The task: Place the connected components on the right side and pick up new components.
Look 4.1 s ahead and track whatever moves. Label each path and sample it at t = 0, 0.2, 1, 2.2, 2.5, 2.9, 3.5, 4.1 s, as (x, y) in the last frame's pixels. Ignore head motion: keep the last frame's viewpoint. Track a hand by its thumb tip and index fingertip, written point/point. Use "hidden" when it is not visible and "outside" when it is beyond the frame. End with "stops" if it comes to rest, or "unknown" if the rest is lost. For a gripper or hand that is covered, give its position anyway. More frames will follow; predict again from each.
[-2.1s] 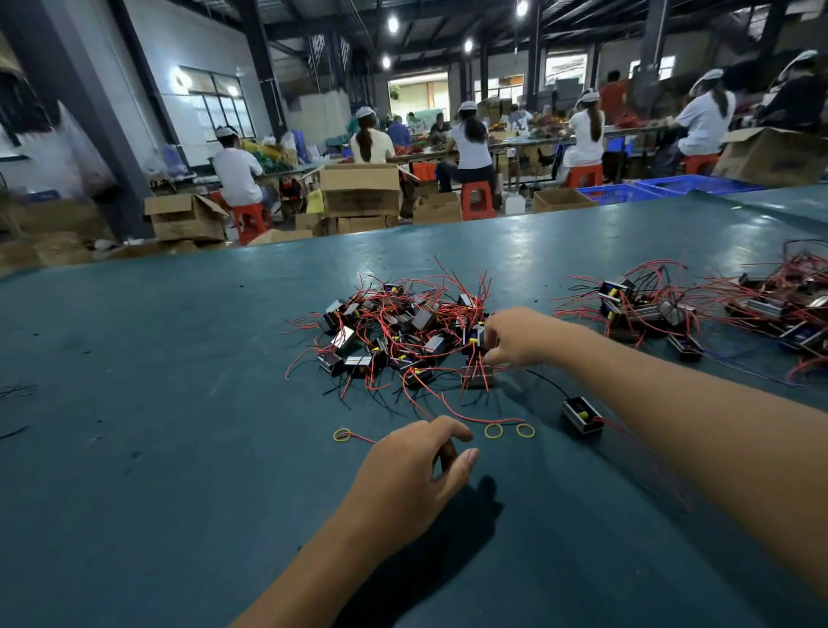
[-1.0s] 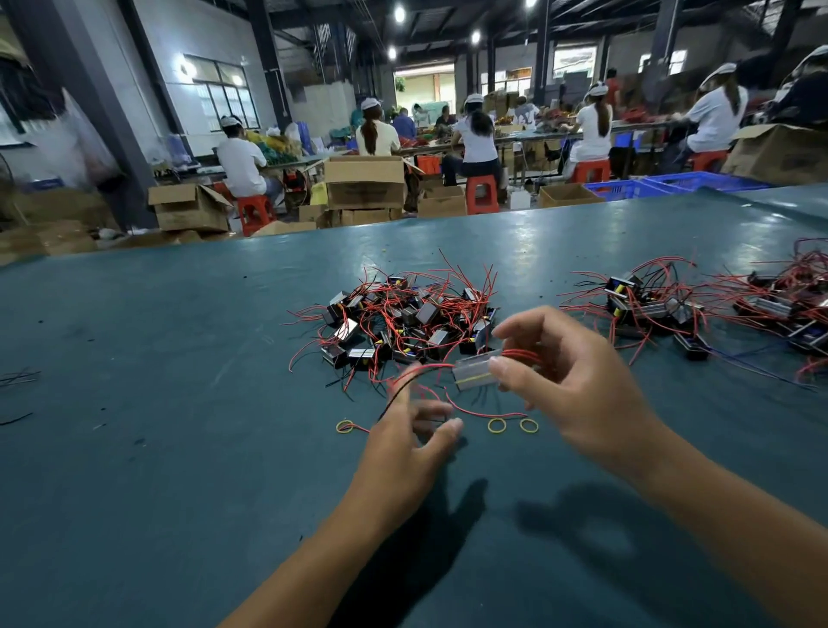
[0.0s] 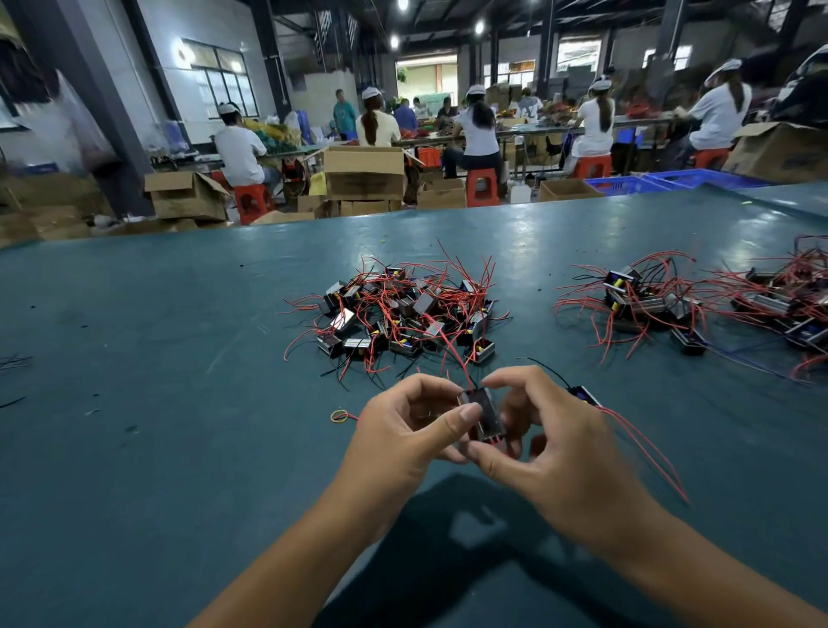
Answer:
black box component with red and black wires: (481, 414) (467, 420) (452, 460) hidden hidden hidden hidden hidden
left hand: (476, 414)/(467, 402) (460, 407)/(471, 402) (456, 432)/(468, 447) (458, 444)/(458, 445) (447, 427)/(449, 437) (460, 431)/(456, 442) (443, 418)/(442, 428) (469, 433)/(458, 444)
right hand: (463, 450)/(483, 389) (469, 428)/(487, 387) (497, 422)/(511, 419) (479, 438)/(495, 455) (488, 434)/(498, 451) (481, 432)/(486, 439) (487, 433)/(499, 444) (497, 435)/(496, 449)

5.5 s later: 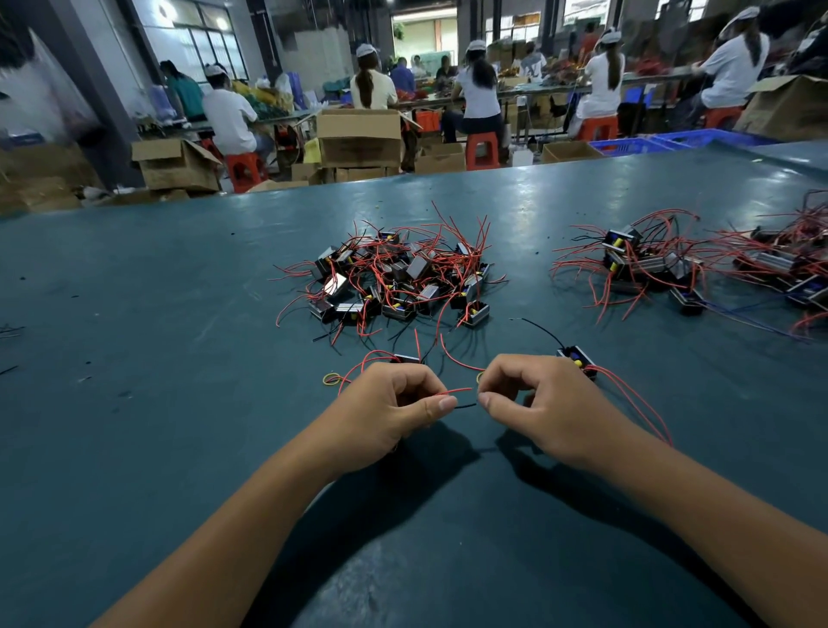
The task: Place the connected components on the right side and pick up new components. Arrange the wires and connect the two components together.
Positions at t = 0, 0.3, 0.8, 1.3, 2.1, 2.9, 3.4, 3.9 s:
black box component with yellow part and wires: (405, 360) (405, 360) (405, 360) (405, 360) (406, 368) (406, 380) stops
left hand: (454, 399)/(444, 412) (450, 399)/(438, 414) (452, 405)/(438, 420) (407, 359)/(411, 352) (396, 368)/(397, 338) (416, 376)/(389, 378) stops
right hand: (481, 397)/(487, 405) (478, 397)/(488, 407) (473, 397)/(480, 403) (474, 400)/(481, 409) (472, 410)/(481, 421) (469, 418)/(478, 429) (468, 425)/(474, 434) (469, 427)/(475, 436)

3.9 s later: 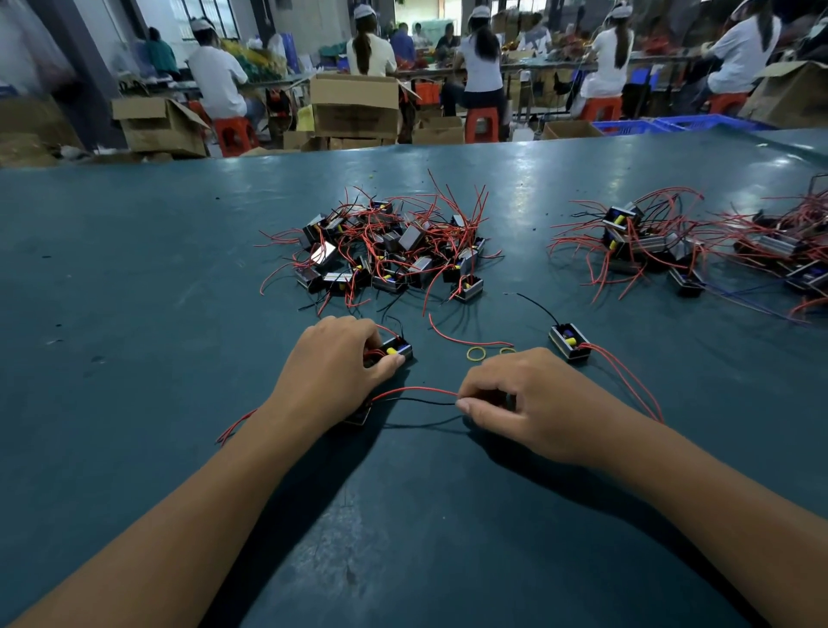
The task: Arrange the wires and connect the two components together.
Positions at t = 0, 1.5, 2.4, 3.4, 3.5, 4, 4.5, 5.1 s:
black box component with yellow part and wires: (395, 351) (475, 340) (480, 344) (490, 347) (490, 349) (505, 357) (514, 374) (509, 372)
left hand: (403, 350)/(378, 351) (419, 316)/(433, 322) (399, 317)/(407, 329) (453, 347)/(442, 351) (446, 344)/(436, 357) (422, 323)/(407, 341) (400, 365)/(393, 371) (396, 339)/(391, 350)
right hand: (457, 402)/(464, 411) (482, 325)/(462, 333) (484, 328)/(463, 341) (483, 326)/(461, 323) (482, 327)/(460, 323) (496, 335)/(466, 334) (507, 349)/(508, 358) (490, 349)/(496, 338)

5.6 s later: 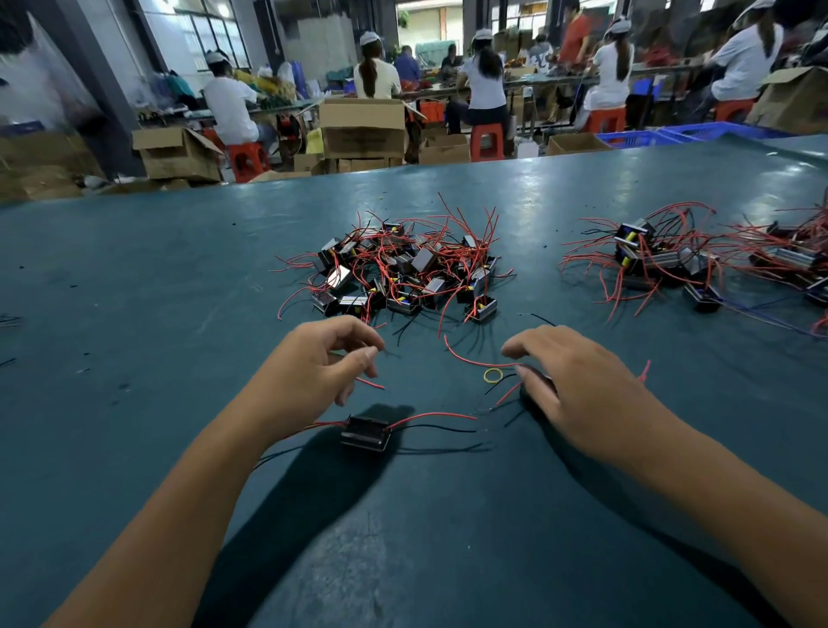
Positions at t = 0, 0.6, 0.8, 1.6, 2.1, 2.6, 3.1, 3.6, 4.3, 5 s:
black box component with yellow part and wires: (538, 386) (540, 388) (524, 363) (503, 363) (508, 362) (527, 377) (529, 392) (529, 402) (532, 394) hidden
left hand: (370, 350)/(380, 351) (478, 427)/(486, 408) (479, 388)/(473, 355) (491, 376)/(493, 376) (460, 375)/(470, 367) (461, 380)/(451, 386) (466, 381)/(475, 385) (471, 385)/(470, 376) (455, 398)/(460, 407) (453, 384)/(448, 392)
right hand: (514, 370)/(503, 357) (523, 398)/(535, 381) (510, 386)/(513, 359) (498, 386)/(497, 362) (497, 387)/(498, 361) (518, 397)/(510, 377) (527, 394)/(504, 369) (484, 406)/(481, 407) (491, 394)/(492, 400) (484, 384)/(483, 382)

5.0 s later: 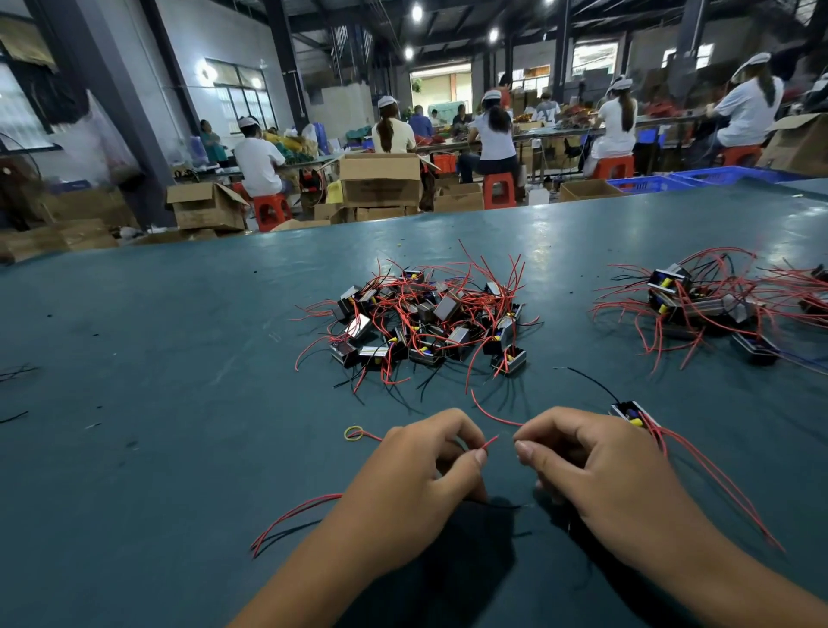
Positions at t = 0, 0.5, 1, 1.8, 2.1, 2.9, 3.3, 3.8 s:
left hand: (484, 450)/(480, 460) (490, 452)/(486, 466) (503, 457)/(497, 472) (502, 448)/(490, 474) (486, 453)/(484, 498) (496, 466)/(487, 458) (492, 455)/(485, 480) (468, 450)/(471, 454)
right hand: (518, 450)/(518, 448) (507, 446)/(506, 446) (504, 442)/(505, 449) (502, 468)/(505, 478) (502, 474)/(506, 479) (505, 476)/(503, 478) (501, 475)/(501, 476) (503, 472)/(509, 477)

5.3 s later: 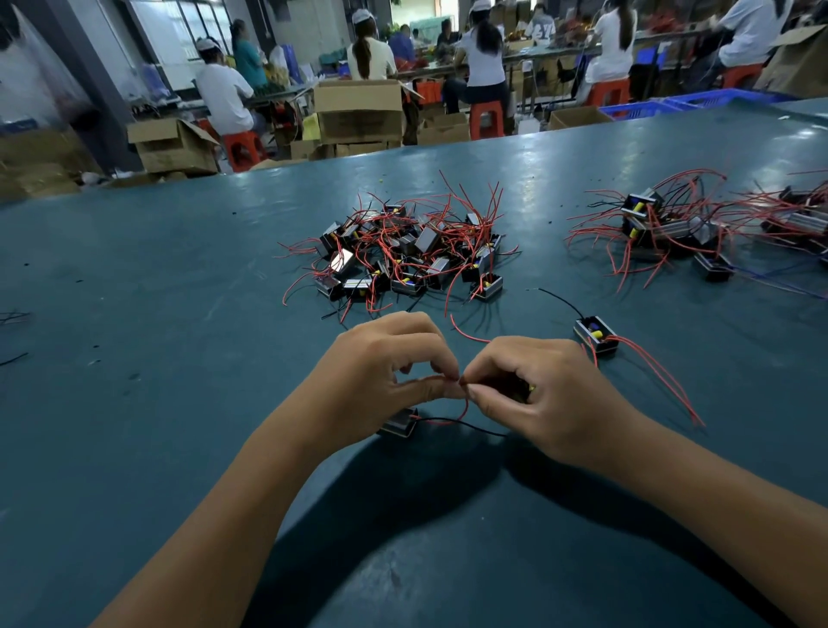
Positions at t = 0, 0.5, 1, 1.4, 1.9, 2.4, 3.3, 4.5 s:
black box component with yellow part and wires: (523, 391) (522, 384) (524, 380) (526, 381) (533, 401) (541, 422) (537, 427) (540, 414)
left hand: (463, 387)/(455, 377) (459, 375)/(456, 371) (463, 364)/(459, 370) (465, 354)/(457, 375) (466, 361)/(469, 371) (475, 363)/(479, 375) (472, 363)/(475, 374) (482, 369)/(472, 343)
right hand: (471, 386)/(468, 387) (469, 382)/(469, 384) (470, 378)/(473, 380) (474, 371)/(480, 377) (478, 363)/(482, 372) (488, 362)/(480, 358) (495, 358)/(492, 359) (487, 359)/(501, 359)

